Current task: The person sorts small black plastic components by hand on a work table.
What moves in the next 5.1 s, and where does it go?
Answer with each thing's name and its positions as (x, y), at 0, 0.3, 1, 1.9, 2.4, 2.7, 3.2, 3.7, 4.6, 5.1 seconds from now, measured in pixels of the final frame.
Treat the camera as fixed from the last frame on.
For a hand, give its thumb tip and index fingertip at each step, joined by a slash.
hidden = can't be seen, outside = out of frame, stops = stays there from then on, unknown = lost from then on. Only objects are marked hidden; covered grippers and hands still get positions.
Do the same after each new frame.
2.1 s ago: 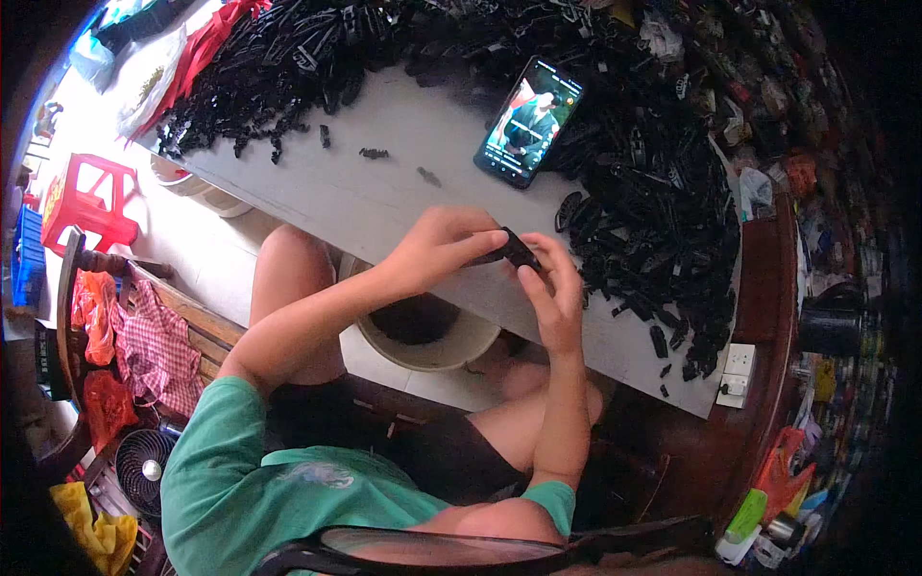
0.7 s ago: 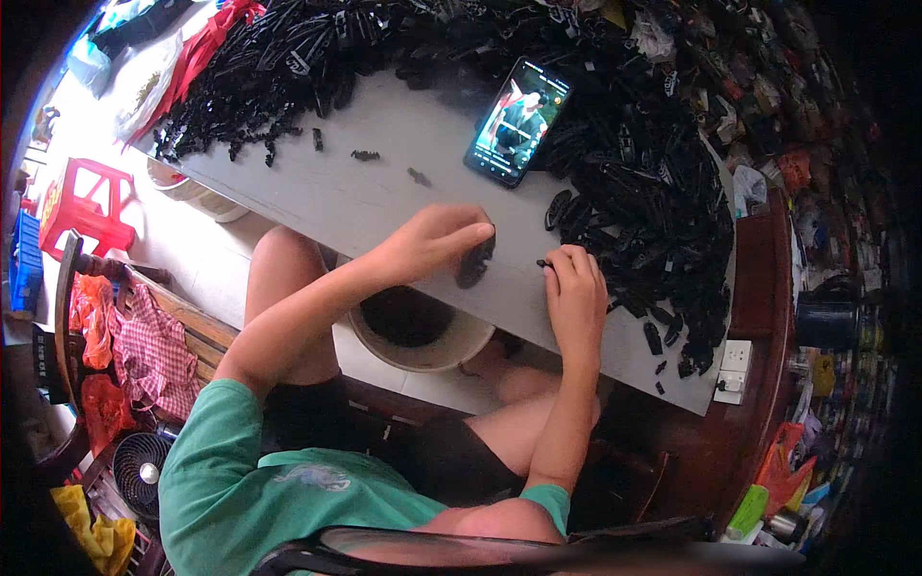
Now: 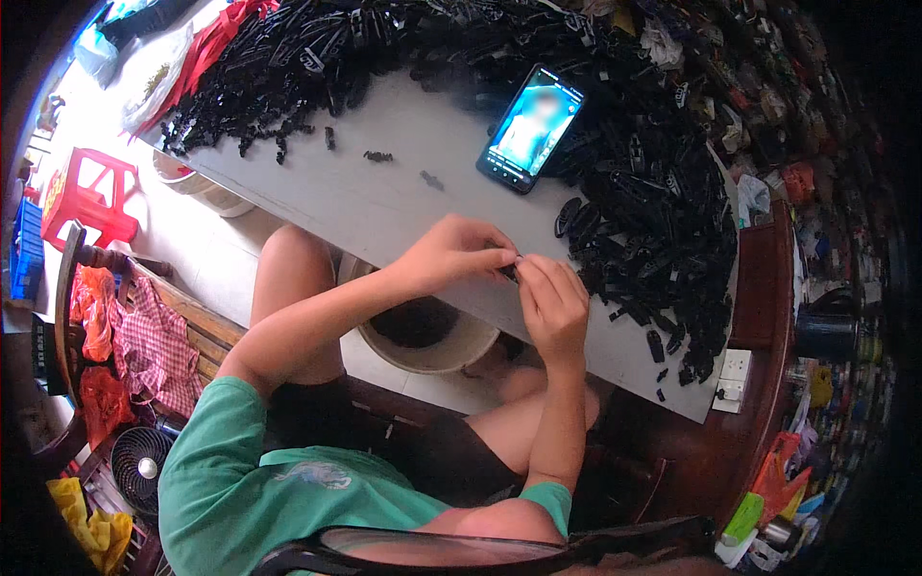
black plastic clip: hidden hidden hidden hidden hidden hidden hidden hidden (388, 107) (497, 236)
small black plastic insert: (517, 262) (515, 262) (513, 276) (518, 263) (521, 256) (522, 291) (527, 269) hidden hidden hidden
small black plastic insert: hidden hidden hidden hidden hidden hidden hidden hidden (573, 262) (575, 288)
left hand: (505, 255)/(515, 258) (505, 265)/(511, 257) (496, 271)/(504, 264) (497, 251)/(499, 257) (505, 259)/(512, 265) (501, 246)/(508, 251) (504, 257)/(507, 255) (498, 265)/(501, 250) (380, 111)/(388, 96) (476, 235)/(494, 214)
right hand: (524, 277)/(524, 260) (522, 283)/(522, 261) (504, 282)/(501, 267) (502, 278)/(514, 265) (510, 280)/(514, 259) (515, 276)/(518, 255) (517, 279)/(518, 259) (502, 275)/(496, 260) (567, 281)/(574, 272) (573, 285)/(576, 265)

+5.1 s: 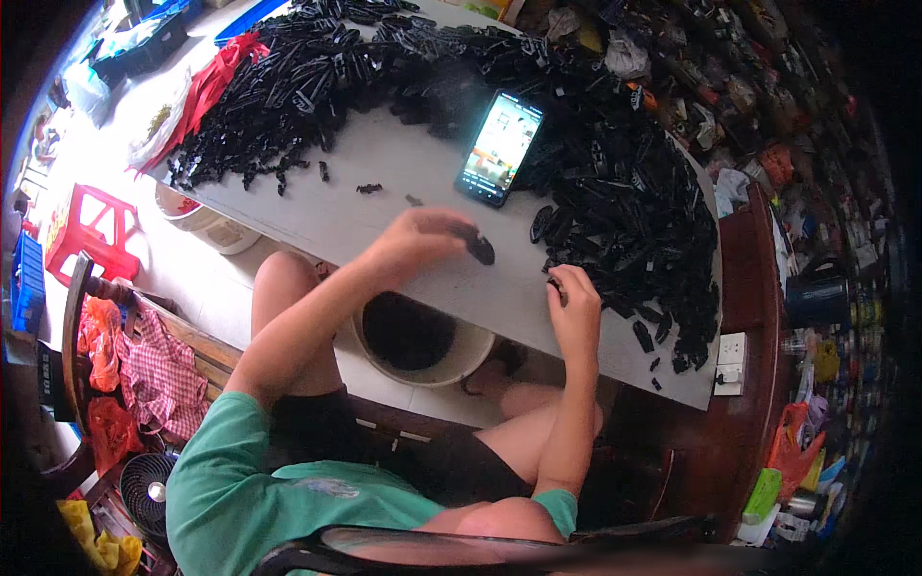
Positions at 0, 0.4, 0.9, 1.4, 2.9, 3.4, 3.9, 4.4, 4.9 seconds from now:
black plastic clip: (478, 248) (481, 268) (481, 276) (482, 274) hidden hidden hidden hidden hidden
black plastic clip: hidden hidden hidden hidden (337, 126) (474, 267) (480, 268) (486, 273) (477, 269)
small black plastic insert: (558, 289) (509, 296) hidden hidden hidden hidden hidden hidden hidden
small black plastic insert: hidden hidden hidden hidden (525, 264) (509, 264) (491, 264) (494, 274) (496, 284)
left hand: (459, 248)/(473, 228) (484, 286)/(497, 270) (484, 268)/(489, 271) (478, 279)/(480, 265) (349, 158)/(350, 142) (477, 283)/(486, 262) (479, 268)/(485, 260) (473, 275)/(478, 264) (470, 260)/(476, 260)
right hand: (555, 287)/(556, 268) (492, 281)/(499, 274) (495, 290)/(495, 278) (484, 290)/(477, 281) (530, 278)/(534, 262) (490, 283)/(486, 266) (494, 285)/(489, 269) (481, 280)/(477, 272) (480, 277)/(490, 260)

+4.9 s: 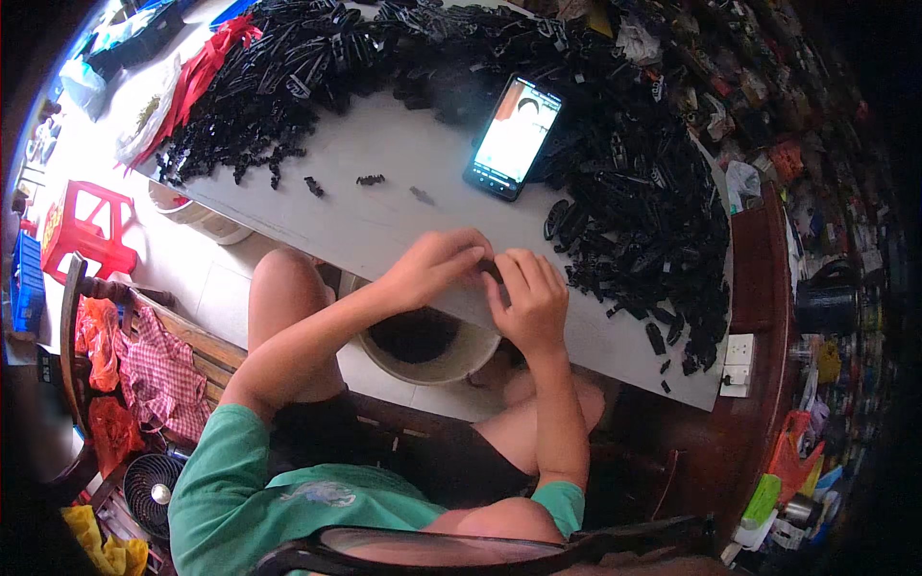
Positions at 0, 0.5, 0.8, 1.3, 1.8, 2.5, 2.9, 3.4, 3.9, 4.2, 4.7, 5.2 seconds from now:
black plastic clip: (488, 268) (484, 270) (482, 267) (486, 261) (494, 269) (427, 329) hidden hidden hidden hidden hidden hidden
black plastic clip: hidden hidden hidden hidden hidden hidden (366, 112) (388, 128) (512, 294) (508, 289) (501, 280) (499, 275)
small black plastic insert: (509, 285) (511, 295) (496, 252) hidden hidden hidden hidden hidden hidden hidden hidden hidden
left hand: (481, 258)/(487, 257) (478, 255)/(479, 257) (481, 255)/(490, 258) (482, 255)/(487, 252) (484, 262)/(489, 259) (387, 124)/(374, 104) (365, 133)/(368, 118) (379, 138)/(383, 114) (496, 280)/(501, 272) (499, 297)/(510, 278) (494, 287)/(504, 271) (494, 265)/(498, 258)
right hand: (491, 276)/(502, 259) (498, 298)/(515, 295) (493, 281)/(492, 254) (503, 284)/(501, 265) (500, 279)/(508, 260) (437, 346)/(436, 319) (544, 286)/(553, 274) (570, 279)/(570, 269) (554, 274)/(556, 253) (552, 272)/(557, 250) (550, 264)/(556, 249) (514, 276)/(516, 270)

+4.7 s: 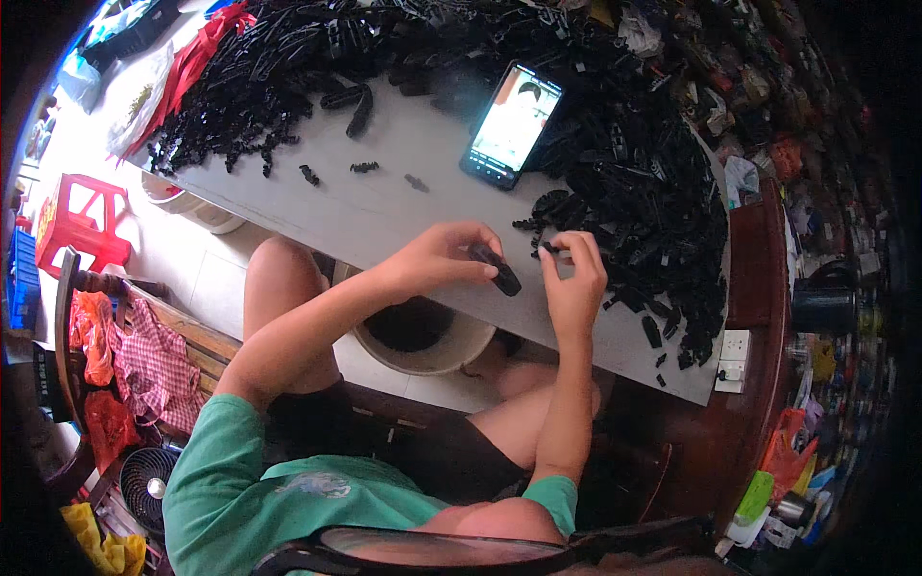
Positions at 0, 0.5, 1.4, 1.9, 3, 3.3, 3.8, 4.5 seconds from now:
black plastic clip: (497, 271) (495, 265) (487, 255) (490, 277) (488, 277) (490, 272) (488, 259) (424, 312)
small black plastic insert: (547, 249) hidden hidden (504, 266) (499, 266) hidden hidden hidden
left hand: (490, 277)/(500, 261) (490, 254)/(494, 248) (485, 263)/(488, 247) (491, 271)/(494, 268) (484, 276)/(486, 270) (487, 261)/(491, 263) (485, 263)/(490, 255) (382, 135)/(380, 118)
right hand: (547, 254)/(553, 239) (511, 266)/(512, 260) (493, 274)/(484, 262) (515, 268)/(518, 269) (503, 273)/(511, 272) (505, 279)/(504, 267) (501, 271)/(507, 246) (444, 332)/(438, 298)

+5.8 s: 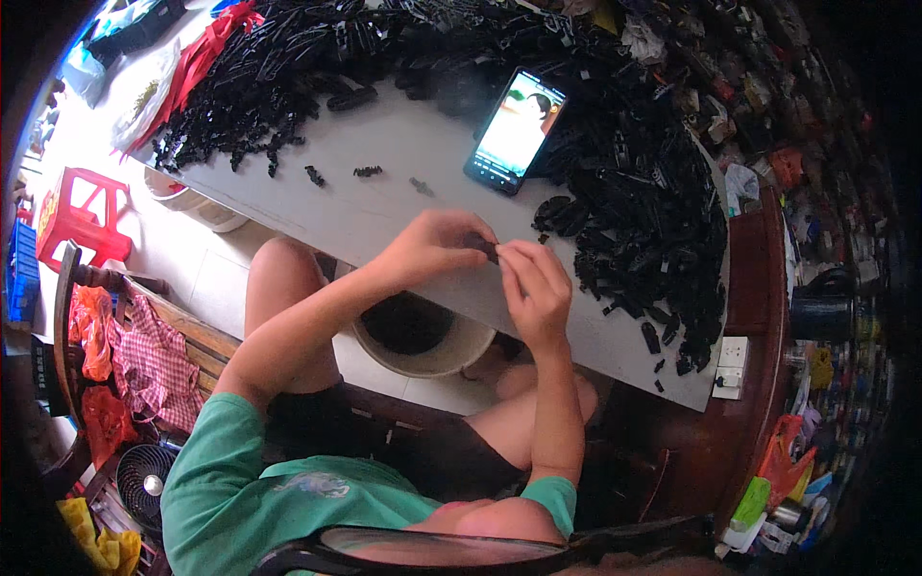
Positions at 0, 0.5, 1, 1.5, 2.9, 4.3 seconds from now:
black plastic clip: (483, 246) (489, 256) (497, 264) (451, 307) hidden hidden
black plastic clip: (350, 99) (350, 99) (350, 99) (350, 99) (488, 252) (473, 291)
left hand: (483, 258)/(489, 243) (482, 257)/(487, 247) (479, 263)/(478, 248) (404, 143)/(405, 117) (480, 265)/(492, 246) (456, 202)/(460, 205)
right hand: (509, 262)/(507, 249) (504, 270)/(501, 251) (491, 268)/(492, 255) (460, 320)/(459, 295) (530, 268)/(538, 261) (474, 307)/(474, 280)

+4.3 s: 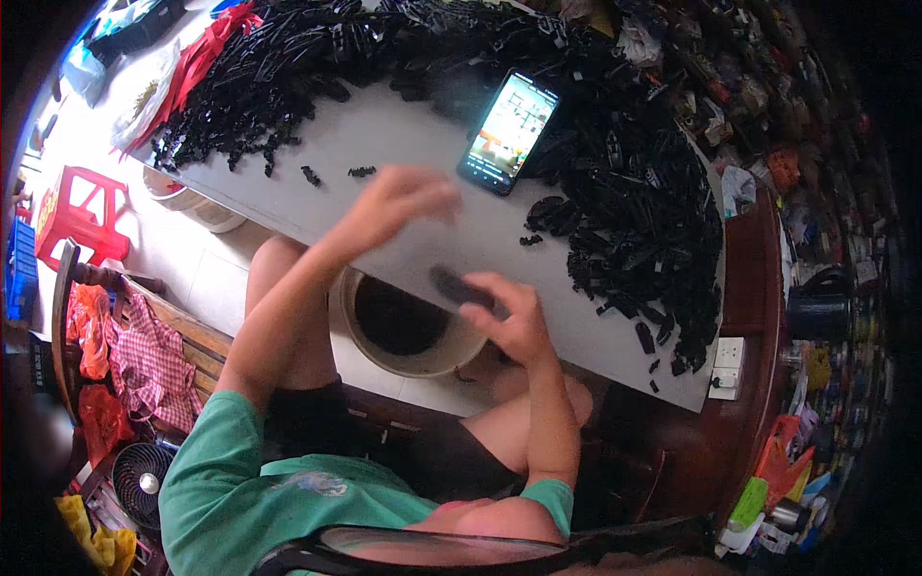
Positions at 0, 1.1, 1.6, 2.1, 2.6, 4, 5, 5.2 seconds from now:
black plastic clip: hidden (408, 138) (485, 254) (489, 255) (495, 254) hidden hidden hidden
small black plastic insert: (530, 240) (539, 232) (510, 263) hidden hidden hidden hidden hidden
left hand: (446, 202)/(450, 206) (412, 131)/(403, 117) (485, 271)/(491, 250) (492, 253)/(492, 249) (489, 262)/(490, 244) (493, 284)/(499, 267) (497, 260)/(499, 254) (498, 268)/(504, 254)
right hand: (464, 306)/(464, 279) (542, 254)/(540, 239) (504, 263)/(505, 250) (505, 265)/(505, 253) (498, 264)/(493, 254) (508, 268)/(517, 267) (515, 277)/(513, 269) (512, 270)/(518, 252)

